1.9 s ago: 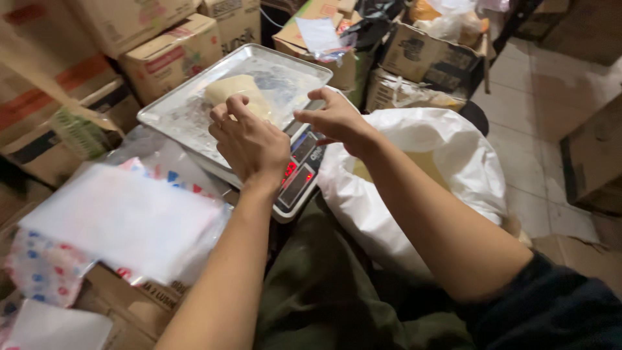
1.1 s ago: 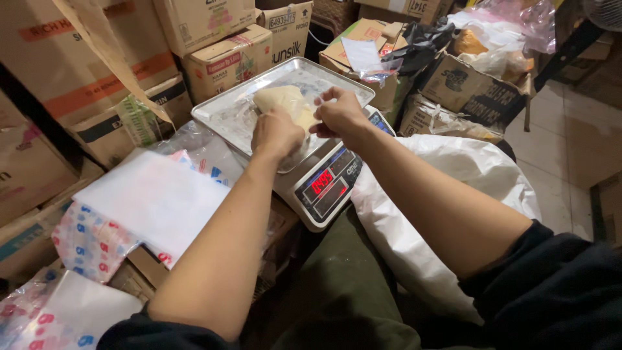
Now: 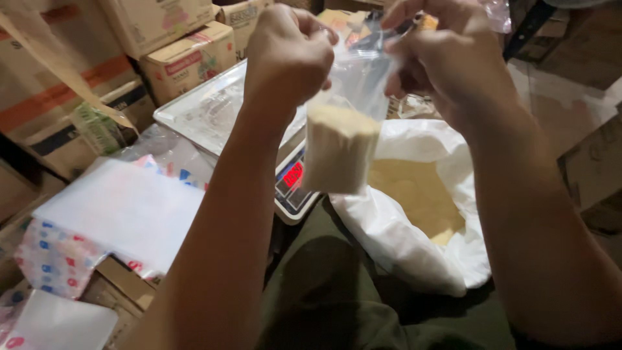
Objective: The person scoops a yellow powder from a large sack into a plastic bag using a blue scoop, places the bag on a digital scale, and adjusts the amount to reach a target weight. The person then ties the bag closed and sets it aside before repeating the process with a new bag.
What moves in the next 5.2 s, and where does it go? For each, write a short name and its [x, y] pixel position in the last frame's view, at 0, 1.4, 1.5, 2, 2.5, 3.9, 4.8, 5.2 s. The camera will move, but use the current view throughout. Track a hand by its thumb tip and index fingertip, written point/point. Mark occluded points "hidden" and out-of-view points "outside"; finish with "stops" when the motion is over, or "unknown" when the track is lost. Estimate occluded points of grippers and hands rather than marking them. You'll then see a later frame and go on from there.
clear plastic bag filled with yellow powder: [340, 141] [359, 214] [359, 216] [357, 216] [357, 218] [359, 207] [362, 212] [363, 214]
left hand: [323, 31]/[330, 44] [389, 204]/[381, 169] [391, 201]/[388, 184] [384, 176]/[392, 171] [393, 161]/[375, 171] [376, 159]/[380, 171] [385, 183]/[385, 179] [387, 183]/[395, 180]
right hand: [392, 48]/[392, 32] [382, 160]/[363, 143] [379, 159]/[360, 141] [407, 138]/[381, 149] [396, 147]/[383, 166] [423, 109]/[419, 102] [406, 171]/[400, 181] [378, 156]/[381, 149]

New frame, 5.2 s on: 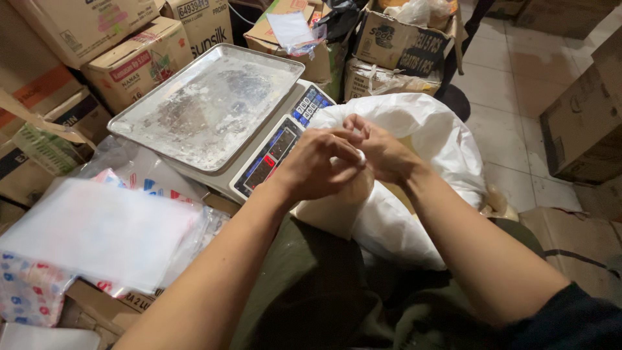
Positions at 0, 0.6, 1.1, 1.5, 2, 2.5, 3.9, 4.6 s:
clear plastic bag filled with yellow powder: [336, 201] [325, 197] [318, 199] [313, 201] [317, 200] [330, 201] hidden [329, 211]
left hand: [354, 166]/[362, 161] [353, 148]/[343, 149] [346, 140]/[337, 147] [337, 135]/[331, 144] [329, 151]/[326, 150] [341, 163]/[353, 154] [344, 196]/[346, 171] [334, 166]/[315, 123]
right hand: [345, 138]/[347, 130] [332, 174]/[339, 151] [321, 161]/[329, 150] [314, 167]/[330, 148] [327, 162]/[327, 158] [357, 157]/[354, 158] [347, 169]/[347, 160] [352, 165]/[378, 146]

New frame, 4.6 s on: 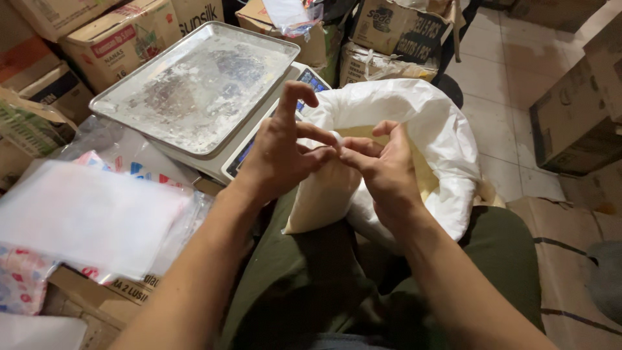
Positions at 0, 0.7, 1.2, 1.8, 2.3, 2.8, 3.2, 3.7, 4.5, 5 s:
clear plastic bag filled with yellow powder: [324, 194] [322, 195] [321, 196] [330, 186] [329, 191] [354, 167] [496, 93] [368, 111] [351, 140] [333, 193]
left hand: [330, 149]/[311, 103] [335, 154]/[315, 110] [330, 133]/[309, 89] [356, 142]/[369, 155] [351, 141]/[361, 159] [402, 128]/[401, 123] [473, 1]/outside [350, 80]/[341, 89] [358, 89]/[369, 84] [350, 133]/[350, 124]
right hand: [347, 148]/[374, 130] [349, 163]/[365, 129] [336, 165]/[335, 139] [349, 85]/[353, 90] [362, 132]/[364, 135] [437, 129]/[426, 141] [443, 42]/[425, 42] [342, 108]/[326, 101] [382, 103]/[372, 111] [360, 118]/[350, 128]

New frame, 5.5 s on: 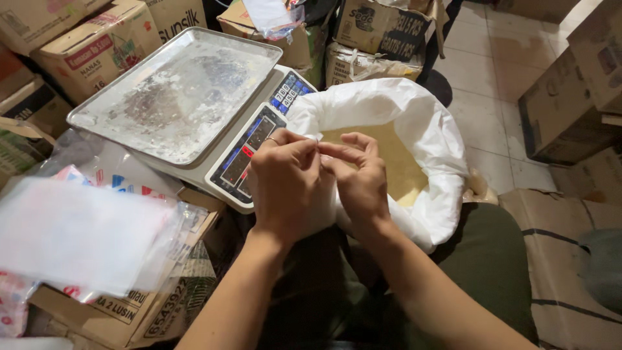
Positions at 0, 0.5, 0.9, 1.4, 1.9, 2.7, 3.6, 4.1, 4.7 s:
clear plastic bag filled with yellow powder: [321, 206] [328, 207] [306, 209] [306, 211] [311, 203] [309, 205] [303, 206] [303, 204] [305, 199]
left hand: [319, 158]/[319, 151] [319, 171]/[319, 155] [300, 152]/[309, 147] [297, 148]/[275, 132] [305, 156]/[308, 146] [301, 146]/[299, 148] [305, 154]/[307, 144] [303, 155]/[309, 152] [301, 156]/[309, 155]
right hand: [325, 157]/[320, 147] [314, 160]/[316, 151] [312, 162]/[314, 153] [310, 158]/[311, 156] [320, 154]/[309, 151] [310, 161]/[319, 158] [308, 138]/[309, 151] [315, 130]/[316, 163] [306, 125]/[314, 158]

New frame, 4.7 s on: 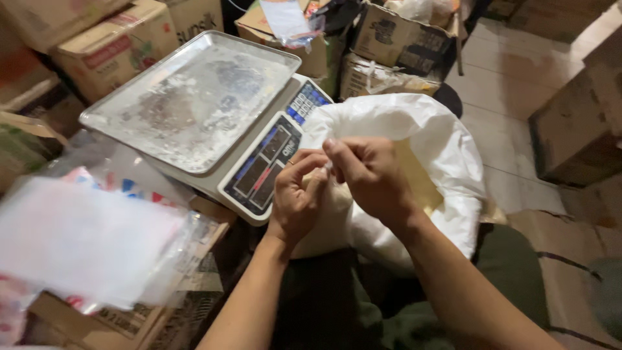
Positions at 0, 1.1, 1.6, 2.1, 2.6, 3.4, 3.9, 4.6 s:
clear plastic bag filled with yellow powder: [328, 219] [434, 210] [528, 209] [523, 219] [481, 226] hidden hidden hidden
left hand: [326, 172]/[334, 172] [451, 140]/[456, 143] [508, 204]/[489, 193] [512, 231]/[498, 219] [514, 231]/[506, 224] [522, 221]/[515, 212] [521, 221]/[517, 213] [559, 257]/[549, 245]
right hand: [334, 143]/[340, 177] [447, 236]/[424, 207] [525, 227]/[507, 211] [530, 215]/[518, 214] [484, 220]/[464, 226] [480, 215]/[459, 215] [488, 212]/[476, 211] [534, 193]/[526, 191]

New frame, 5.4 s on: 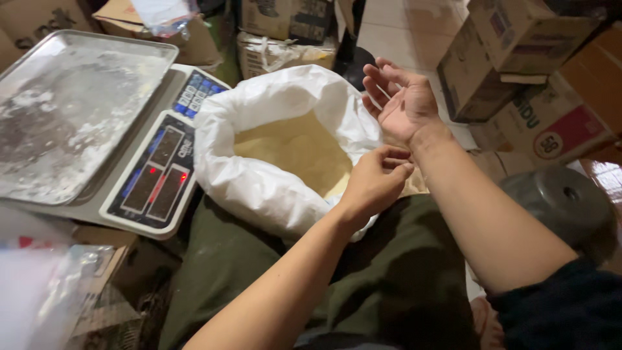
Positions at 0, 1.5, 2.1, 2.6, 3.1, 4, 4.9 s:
empty clear plastic bag: [37, 297] [37, 297] [37, 297] [37, 297] outside [71, 252] [121, 233]
left hand: [408, 166]/[407, 155] [41, 223]/[33, 209] outside outside [23, 298]/outside outside outside
right hand: [389, 70]/[383, 61] [86, 184]/[75, 168] outside [5, 309]/[3, 303] [26, 293]/[14, 271] [6, 277]/[20, 275] [73, 233]/[74, 221]

